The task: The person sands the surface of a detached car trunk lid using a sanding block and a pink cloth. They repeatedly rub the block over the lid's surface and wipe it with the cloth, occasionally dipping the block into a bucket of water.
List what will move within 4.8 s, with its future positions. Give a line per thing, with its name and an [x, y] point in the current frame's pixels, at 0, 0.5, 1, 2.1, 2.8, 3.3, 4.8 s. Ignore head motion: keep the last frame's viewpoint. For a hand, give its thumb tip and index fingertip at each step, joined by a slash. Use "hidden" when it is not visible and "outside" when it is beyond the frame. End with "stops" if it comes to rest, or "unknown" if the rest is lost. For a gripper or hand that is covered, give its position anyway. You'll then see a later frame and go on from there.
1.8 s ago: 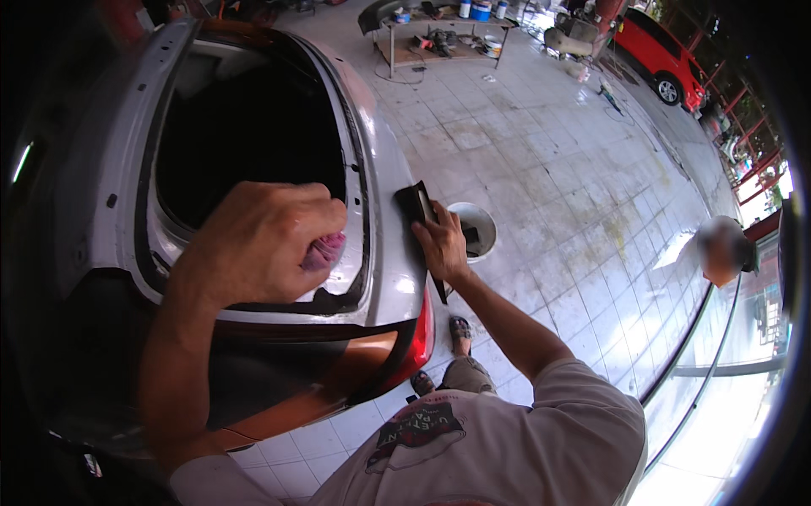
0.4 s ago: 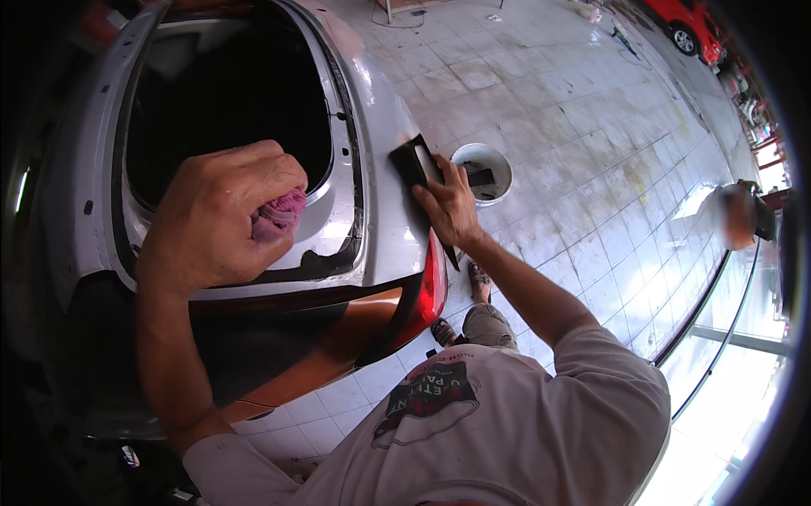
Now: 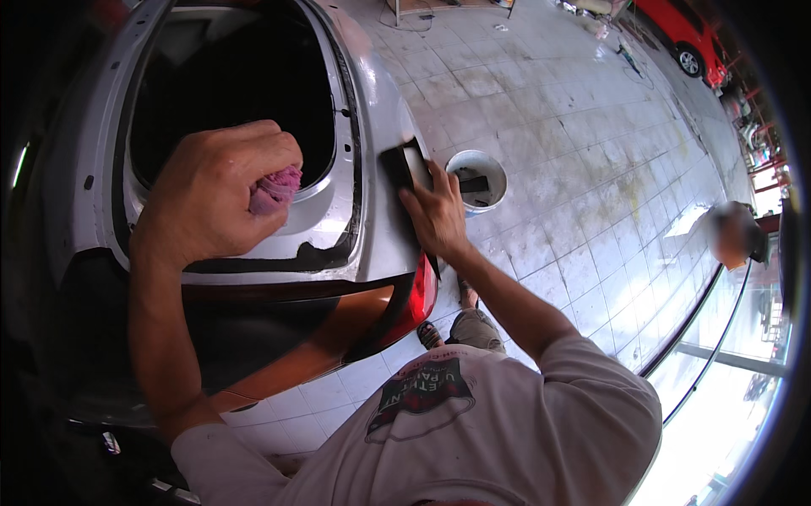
sanding block wrapped in black sandpaper: [419, 190] [429, 188] [436, 183] [431, 136] [419, 155] [418, 168] [418, 162]
pink cloth: [275, 191] [296, 168] [300, 156] [280, 183] [261, 181] [265, 175] [275, 170]
left hand: [278, 195]/[286, 169] [284, 177]/[272, 167] [277, 170]/[269, 169] [287, 193]/[301, 167] [272, 189]/[283, 161] [266, 186]/[275, 162] [266, 181]/[256, 167]
right hand: [406, 182]/[406, 165] [415, 177]/[416, 163] [422, 170]/[418, 153] [419, 120]/[420, 117] [414, 147]/[416, 128] [408, 164]/[411, 140] [411, 155]/[408, 139]

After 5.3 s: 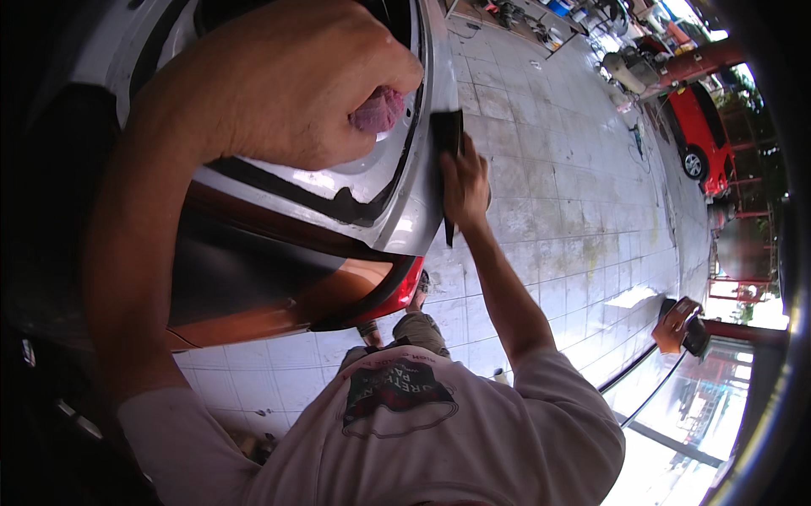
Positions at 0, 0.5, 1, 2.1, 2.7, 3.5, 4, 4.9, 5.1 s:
sanding block wrapped in black sandpaper: [450, 167] [443, 165] [440, 165] [460, 198] [459, 144] [441, 169] [426, 175] [451, 118] [448, 183]
pink cloth: [378, 111] [342, 117] [348, 111] [407, 119] [359, 134] [318, 95] [325, 106] [327, 93] [339, 136]
left hand: [358, 118]/[366, 96] [339, 126]/[357, 105] [349, 119]/[363, 103] [367, 120]/[371, 104] [354, 142]/[376, 120] [321, 114]/[344, 89] [325, 122]/[348, 96] [325, 112]/[356, 85] [324, 140]/[358, 112]
right hand: [449, 155]/[450, 140] [436, 162]/[444, 140] [441, 150]/[447, 134] [458, 185]/[455, 163] [458, 130]/[458, 126] [430, 161]/[437, 136] [408, 165]/[421, 135] [449, 104]/[447, 96] [441, 172]/[443, 155]

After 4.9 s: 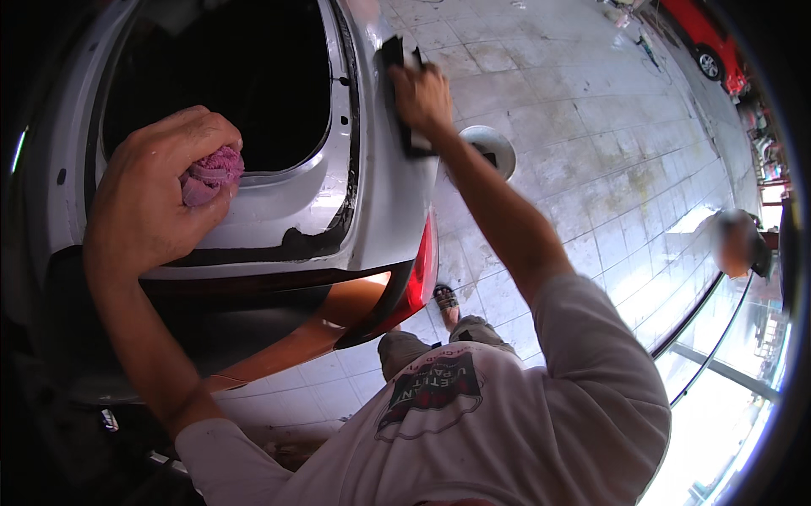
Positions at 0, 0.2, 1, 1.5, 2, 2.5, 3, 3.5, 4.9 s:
sanding block wrapped in black sandpaper: [408, 96] [425, 167] [431, 98] [422, 121] [405, 123] [418, 155] [462, 159] [532, 415] [574, 338]
pink cloth: [212, 175] [240, 203] [207, 160] [219, 158] [209, 178] [216, 182] [380, 190] [381, 78] hidden
left hand: [223, 188]/[230, 153] [234, 211]/[244, 175] [208, 172]/[203, 174] [217, 181]/[212, 159] [219, 191]/[221, 160] [225, 193]/[230, 159] [381, 191]/[387, 173] [378, 79]/[371, 74] [463, 209]/[462, 202]
right hand: [399, 84]/[396, 76] [412, 159]/[410, 139] [415, 90]/[419, 90] [416, 116]/[415, 100] [405, 139]/[395, 109] [402, 154]/[407, 121] [459, 146]/[450, 141] [528, 406]/[526, 410] [570, 328]/[569, 344]

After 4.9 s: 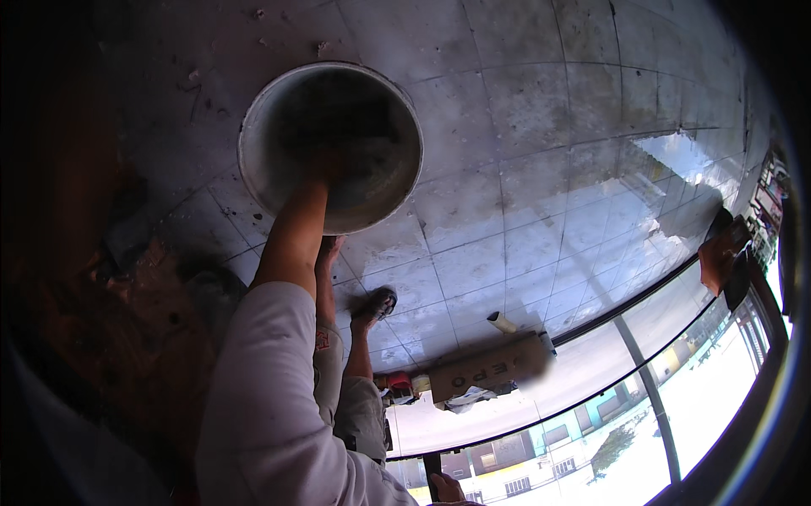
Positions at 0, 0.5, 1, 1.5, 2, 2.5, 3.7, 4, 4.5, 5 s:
sanding block wrapped in black sandpaper: [433, 473] [460, 443] [484, 400] [452, 443] outside outside outside hidden outside outside
pink cloth: hidden [317, 230] hidden hidden outside outside stops
left hand: [344, 165]/[344, 148] [322, 244]/[305, 214] unknown
right hand: [432, 464]/[430, 468] [460, 438]/[457, 435] [484, 395]/[478, 388] [473, 442]/[445, 431] outside unknown

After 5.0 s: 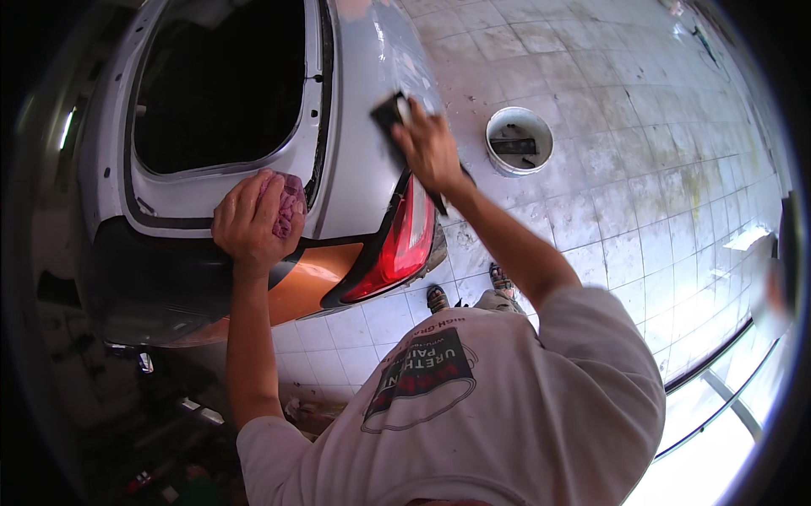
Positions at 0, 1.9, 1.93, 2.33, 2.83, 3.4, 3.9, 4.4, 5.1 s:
sanding block wrapped in black sandpaper: [408, 144] [405, 165] [402, 153] [406, 155] [410, 164] [405, 111] [493, 219] [578, 273] [639, 303]
pink cloth: [286, 202] [287, 208] [285, 207] [288, 201] [289, 201] [290, 202] [424, 180] [569, 243] [644, 274]
left hand: [293, 203]/[282, 179] [292, 205]/[281, 180] [291, 203]/[279, 179] [293, 197]/[280, 173] [290, 194]/[277, 173] [294, 189]/[278, 174] [422, 161]/[418, 142] [411, 184]/[395, 133] [408, 159]/[378, 115]
right hand: [395, 128]/[399, 119] [385, 131]/[391, 119] [385, 124]/[391, 112] [391, 127]/[393, 111] [394, 135]/[398, 122] [384, 88]/[395, 87] [516, 177]/[479, 157] [607, 254]/[594, 235] [671, 297]/[663, 266]

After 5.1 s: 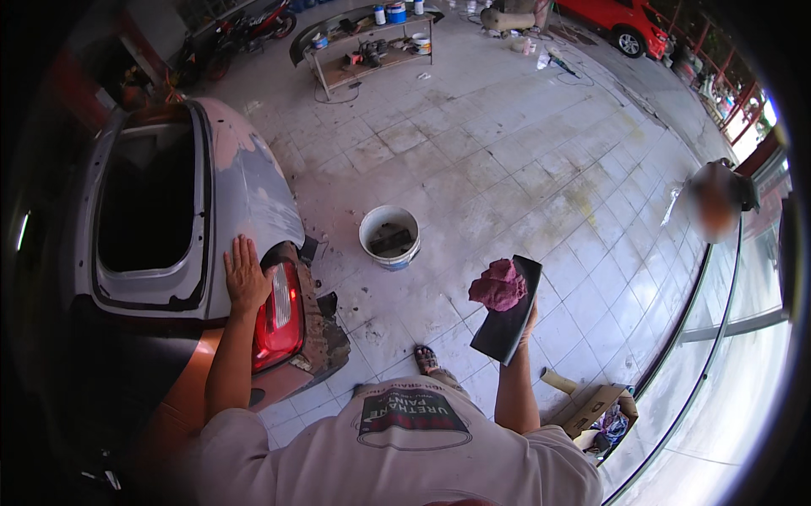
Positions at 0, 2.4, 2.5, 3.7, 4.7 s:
sanding block wrapped in black sandpaper: [507, 312] [430, 82] [421, 79] [288, 101] [289, 217]
pink cloth: [498, 286] [452, 95] [447, 91] [319, 101] [230, 193]
left hand: [273, 266]/[246, 237] [424, 80]/[417, 63] [412, 77]/[405, 63] [299, 88]/[282, 103] [277, 218]/[281, 246]
right hand: [538, 290]/[516, 270] [447, 74]/[429, 79] [441, 69]/[422, 77] [297, 98]/[285, 116] [240, 190]/[233, 200]

